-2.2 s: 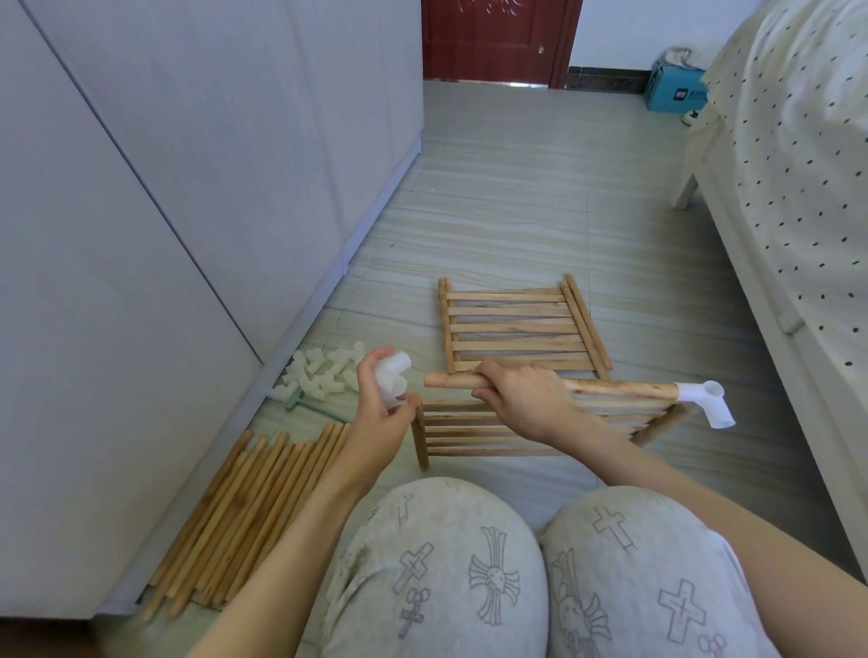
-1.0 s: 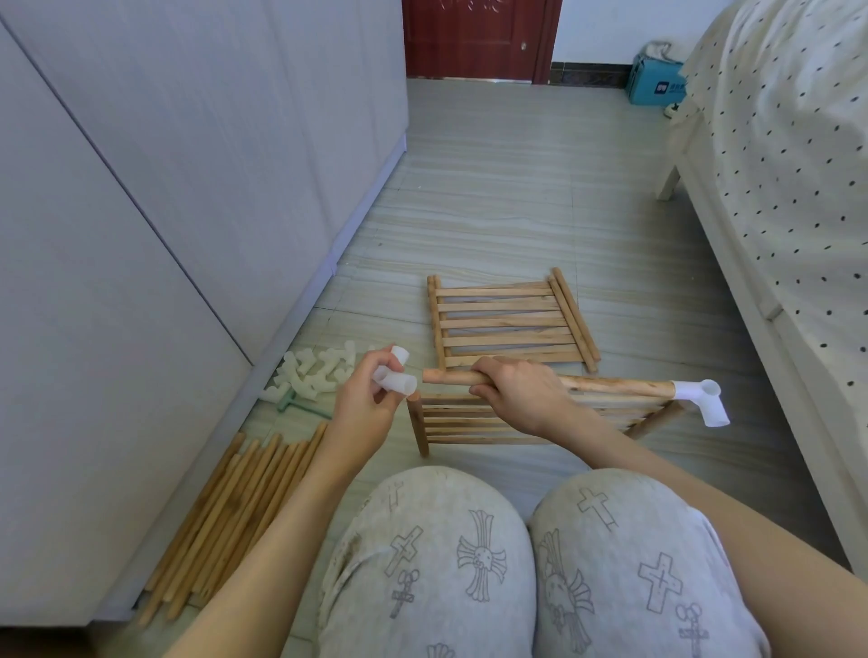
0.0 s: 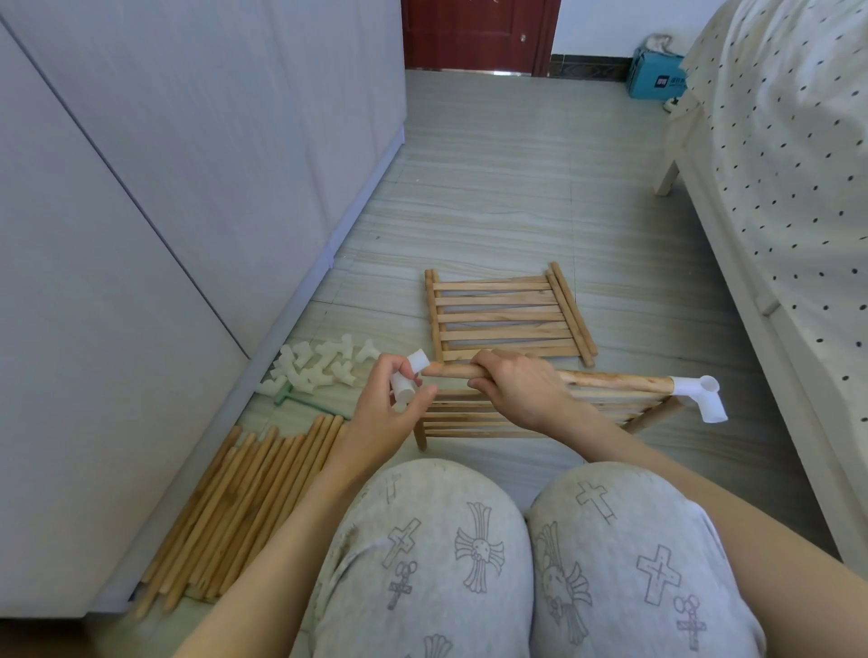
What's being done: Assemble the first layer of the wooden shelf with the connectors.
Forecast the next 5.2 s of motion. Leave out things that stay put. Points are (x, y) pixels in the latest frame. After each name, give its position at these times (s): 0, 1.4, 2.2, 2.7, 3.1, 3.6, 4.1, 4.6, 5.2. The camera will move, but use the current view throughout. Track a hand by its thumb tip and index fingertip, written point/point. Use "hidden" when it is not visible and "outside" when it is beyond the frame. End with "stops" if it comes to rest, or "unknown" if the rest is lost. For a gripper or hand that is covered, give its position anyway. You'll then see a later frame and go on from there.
slatted wooden shelf panel: (522, 418) (521, 416) (518, 421) (491, 394) (477, 409) (464, 377) (452, 378) (458, 367) (453, 359)
round wooden rod: (553, 377) (557, 376) (565, 379) (583, 343) (603, 402) (569, 406) (560, 406) (559, 408) (554, 391)
white three-way plastic connector: (704, 393) (710, 398) (710, 411) (675, 449) (605, 454) (544, 459) (538, 450) (534, 451) (530, 416)
white three-way plastic connector: (407, 376) (405, 374) (420, 358) (496, 281) (572, 311) (577, 348) (568, 346) (568, 348) (576, 368)
left hand: (428, 387)/(416, 376) (401, 382)/(413, 378) (427, 369)/(420, 321) (471, 319)/(474, 274) (547, 328)/(551, 279) (571, 362)/(570, 323) (555, 348)/(554, 329) (534, 344)/(535, 310) (534, 349)/(514, 340)
right hand: (466, 369)/(468, 359) (477, 370)/(478, 359) (470, 363)/(470, 351) (536, 321)/(528, 323) (570, 286)/(552, 309) (584, 324)/(560, 340) (579, 323)/(565, 337) (582, 328)/(570, 347) (590, 297)/(558, 333)

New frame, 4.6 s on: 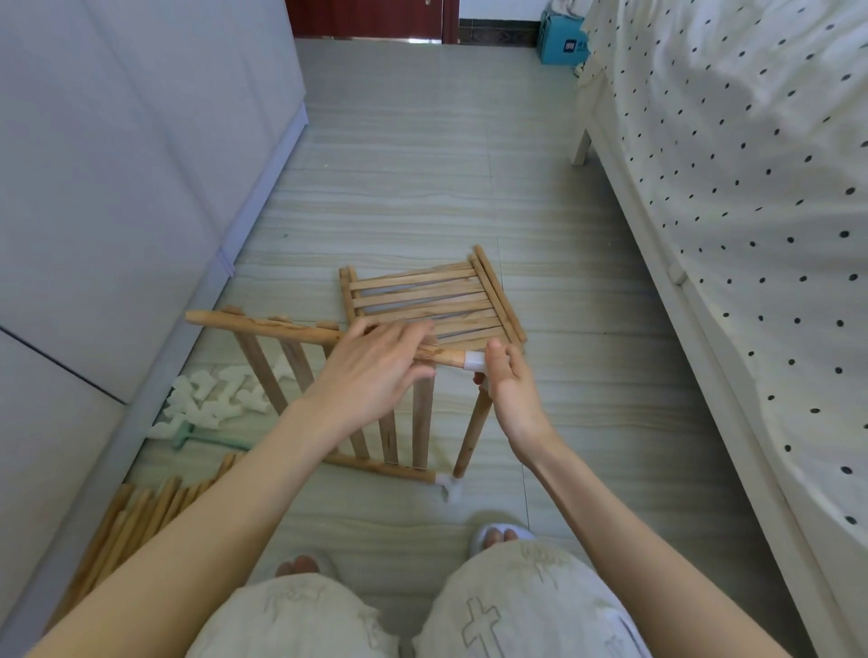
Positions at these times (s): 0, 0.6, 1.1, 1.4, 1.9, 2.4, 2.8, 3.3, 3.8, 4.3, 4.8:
slatted wooden shelf panel: (355, 400) (345, 399) (349, 394) (371, 369) (429, 416) (427, 428) (437, 431) (433, 436) (438, 440) (427, 416) (420, 428)
round wooden rod: (473, 431) (467, 422) (462, 415) (491, 370) (456, 369) (448, 378) (452, 392) (452, 397) (454, 400) (446, 333) (441, 316)
white three-way plastic connector: (449, 486) (443, 461) (442, 455) (508, 427) (599, 350) (588, 352) (611, 390) (613, 402) (614, 407) (578, 325) (589, 315)
white three-way plastic connector: (477, 361) (492, 389) (485, 384) (455, 307) (303, 399) (307, 407) hidden hidden hidden (299, 359) (282, 333)
left hand: (438, 363)/(438, 321) (436, 373)/(417, 359) (438, 364)/(414, 358) (395, 300)/(392, 291) (280, 348)/(327, 384) (313, 353)/(327, 388) (382, 358)/(363, 407) (385, 357)/(360, 402) (390, 369)/(375, 398) (243, 351)/(263, 341) (275, 376)/(285, 379)
right hand: (490, 336)/(479, 360) (498, 297)/(465, 346) (471, 295)/(449, 339) (495, 259)/(461, 310) (371, 349)/(404, 374) (435, 397)/(455, 381) (484, 402)/(502, 398) (480, 404)/(506, 406) (485, 411)/(511, 412) (492, 324)/(505, 318) (479, 313)/(505, 306)

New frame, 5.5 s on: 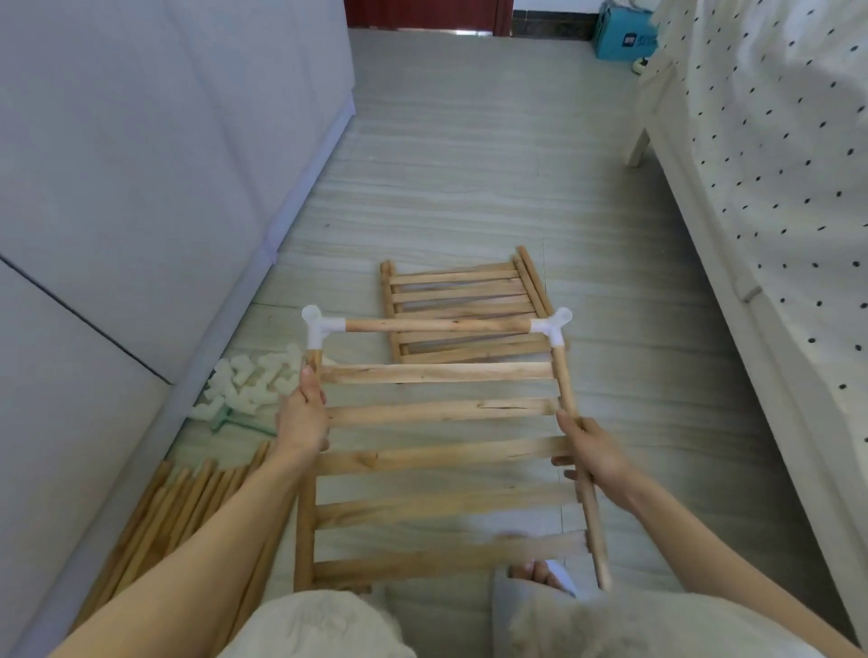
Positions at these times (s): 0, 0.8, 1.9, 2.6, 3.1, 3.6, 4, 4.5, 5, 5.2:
slatted wooden shelf panel: (445, 454) (454, 463) (441, 448) (441, 448) (443, 453) (416, 415) (400, 338) (453, 385) (446, 398) (445, 397)
round wooden rod: (438, 326) (446, 372) (435, 359) (435, 359) (434, 364) (442, 317) (522, 301) (580, 383) stops
white three-way plastic connector: (553, 326) (527, 367) (511, 357) (511, 357) (510, 361) (519, 341) (528, 378) (533, 438) stops
white three-way plastic connector: (319, 326) (363, 374) (355, 360) (355, 360) (350, 368) (351, 293) (519, 212) (619, 340) stops
white three-way plastic connector: (291, 388) (291, 388) (291, 388) (294, 395) (299, 447) (265, 418) (223, 287) (306, 304) (283, 345) (268, 363)
left hand: (302, 361)/(322, 402) (349, 431)/(365, 426) (293, 411)/(285, 391) (292, 396)/(283, 395) (285, 443)/(284, 439) (261, 407)/(265, 406) (209, 273)/(214, 276) (299, 293)/(309, 299) (279, 337)/(289, 331) (271, 357)/(266, 344)
right hand: (555, 411)/(553, 427) (548, 431)/(546, 439) (454, 440)/(451, 409) (413, 447)/(414, 413) (394, 456)/(402, 418) (352, 390)/(375, 374) (385, 296)/(418, 311) (479, 370)/(487, 394) (420, 357)/(436, 337) (421, 354)/(433, 334)

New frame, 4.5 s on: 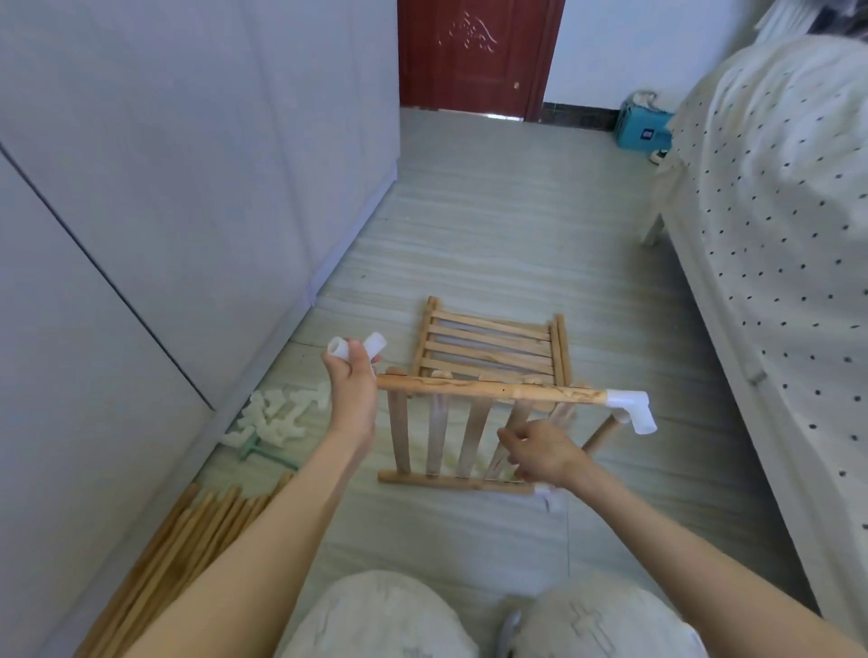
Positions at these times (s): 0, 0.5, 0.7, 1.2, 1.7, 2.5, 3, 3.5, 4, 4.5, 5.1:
round wooden rod: (594, 444) (598, 441) (597, 438) (594, 436) (590, 428) (583, 423) (577, 417) (570, 408) (569, 412) (570, 410) (563, 436)
white three-way plastic connector: (547, 494) (549, 495) (548, 495) (546, 493) (543, 486) (537, 480) (536, 473) (532, 468) (531, 470) (531, 472) (542, 515)
white three-way plastic connector: (632, 407) (634, 410) (634, 407) (633, 402) (632, 391) (625, 387) (620, 371) (611, 364) (609, 367) (609, 365) (592, 359)
white three-way plastic connector: (355, 349) (335, 383) (318, 397) (335, 396) (349, 386) (341, 384) (350, 398) (353, 409) (357, 406) (359, 399) (360, 375)
left hand: (352, 339)/(358, 344) (332, 375)/(342, 371) (321, 393)/(318, 380) (346, 400)/(326, 358) (333, 367)/(357, 358) (337, 334)/(370, 351) (355, 340)/(392, 358) (372, 349)/(411, 373) (374, 345)/(414, 374) (366, 337)/(408, 368) (344, 331)/(389, 348)
right hand: (501, 422)/(506, 446) (450, 405)/(464, 388) (451, 402)/(461, 384) (445, 401)/(462, 386) (444, 387)/(468, 384) (445, 381)/(469, 380) (449, 379)/(475, 384) (448, 384)/(474, 386) (446, 381)/(471, 387) (443, 381)/(472, 383) (441, 364)/(463, 367)

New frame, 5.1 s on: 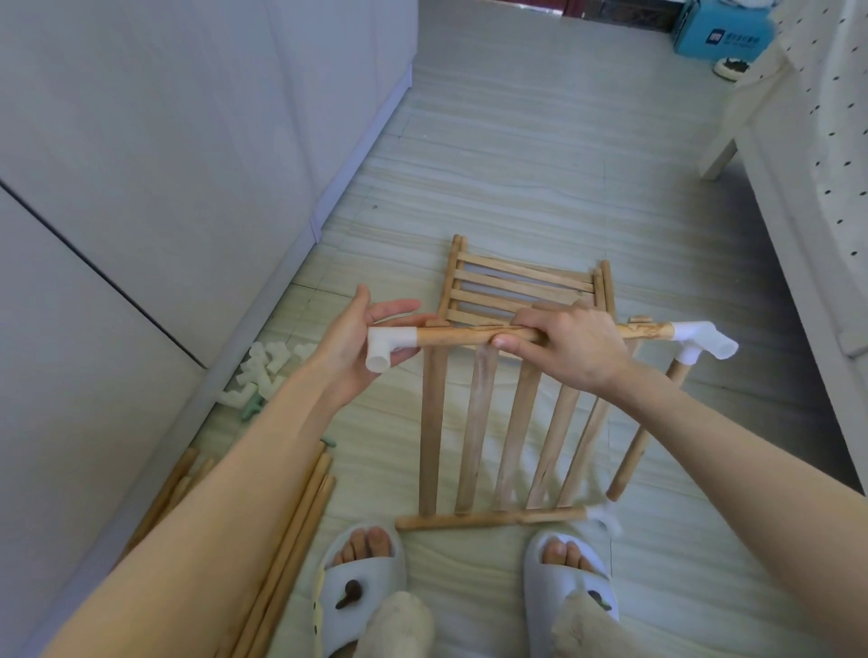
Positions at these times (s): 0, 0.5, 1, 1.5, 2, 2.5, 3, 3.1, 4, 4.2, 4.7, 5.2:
slatted wooden shelf panel: (519, 421) (468, 347) (497, 395) (505, 405) (494, 418) (462, 396) (468, 398) (474, 405) (485, 360) (491, 359) (476, 363) (485, 390)
round wooden rod: (644, 430) (554, 433) (527, 448) (510, 465) (474, 469) (445, 452) (451, 457) (456, 460) (477, 464) (488, 446) (480, 465) (473, 488)
white three-way plastic connector: (604, 516) (439, 481) hidden hidden hidden (349, 450) (355, 455) (360, 463) (383, 456) (382, 459) (382, 466) (381, 472)
white three-way plastic connector: (704, 339) (677, 392) (636, 443) (610, 473) (575, 476) (532, 466) (542, 472) (548, 477) (574, 477) (589, 454) (571, 464) (569, 501)
white three-way plastic connector: (387, 345) (527, 125) (685, 319) (685, 351) (698, 373) (683, 376) (683, 378) (682, 377) (624, 270) (578, 281) (559, 281) (623, 307)
round wooden rod: hidden hidden hidden hidden hidden (282, 554) (276, 542) (265, 544) (390, 356) (409, 374) (377, 448) (412, 376)
left hand: (365, 286)/(424, 309) (449, 240)/(480, 233) (548, 341)/(560, 319) (503, 362)/(532, 336) (393, 411)/(440, 349) (305, 514)/(300, 514) (318, 488)/(310, 477) (334, 478)/(327, 456) (465, 329)/(466, 311) (462, 356)/(469, 342) (426, 437)/(434, 421) (460, 372)/(464, 357)
right hand: (500, 339)/(519, 337) (599, 238)/(589, 277) (704, 309)/(667, 311) (690, 345)/(666, 357) (462, 375)/(468, 357) (466, 375)/(482, 377) (460, 368)/(473, 366) (459, 368)/(467, 359) (608, 462)/(594, 419) (579, 389)/(568, 357) (508, 381)/(504, 352) (517, 393)/(515, 390)

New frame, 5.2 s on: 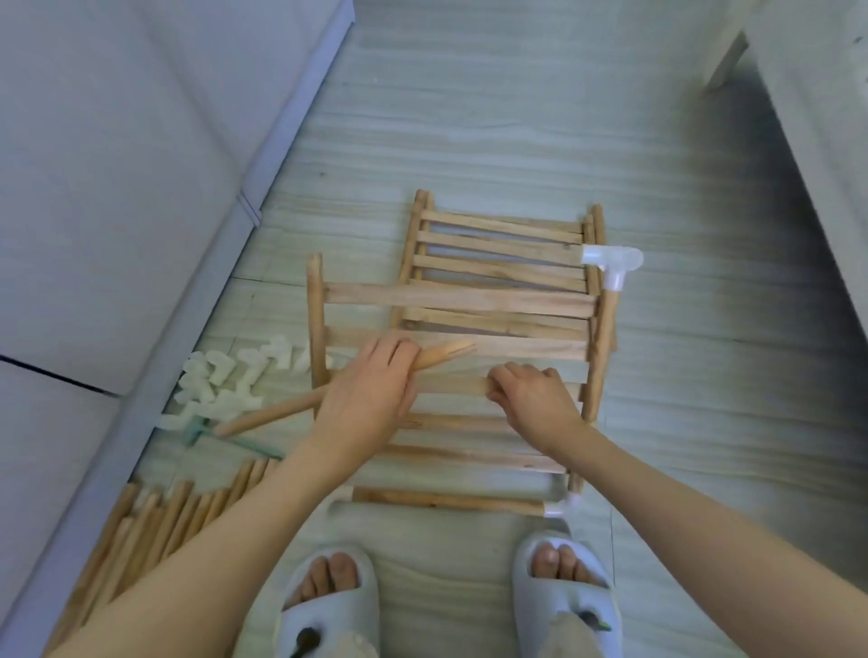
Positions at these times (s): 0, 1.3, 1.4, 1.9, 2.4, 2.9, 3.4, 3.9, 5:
slatted wooden shelf panel: (454, 383) (462, 534) (461, 537) (453, 555) (459, 550) (451, 517) (456, 508) (445, 496) (453, 383)
round wooden rod: (448, 501) (460, 645) (465, 650) (486, 642) (496, 625) (459, 605) (453, 600) (457, 596) (429, 467)
white three-way plastic connector: (336, 497) hidden hidden hidden (345, 655) (334, 624) hidden hidden (307, 476)
white three-way plastic connector: (562, 507) hidden hidden (646, 637) (649, 632) hidden hidden hidden (545, 480)
white three-way plastic connector: (613, 263) (696, 422) (701, 428) (702, 456) (705, 451) (709, 428) (704, 417) (713, 401) (748, 315)
round wooden rod: (346, 388) (366, 466) (381, 469) (412, 470) (418, 475) (418, 426) (406, 442) (409, 391) (483, 295)
left hand: (409, 374)/(415, 353) (572, 441)/(556, 375) (584, 446)/(562, 391) (625, 472)/(596, 417) (643, 466)/(618, 446) (474, 464)/(471, 388) (465, 432)/(458, 390) (269, 413)/(273, 369) (271, 357)/(253, 322)
right hand: (491, 382)/(491, 377) (751, 370)/(692, 396) (753, 376)/(705, 408) (730, 404)/(698, 439) (711, 393)/(721, 449) (670, 460)/(634, 425) (641, 448)/(641, 453) (655, 433)/(652, 440) (387, 324)/(398, 314)

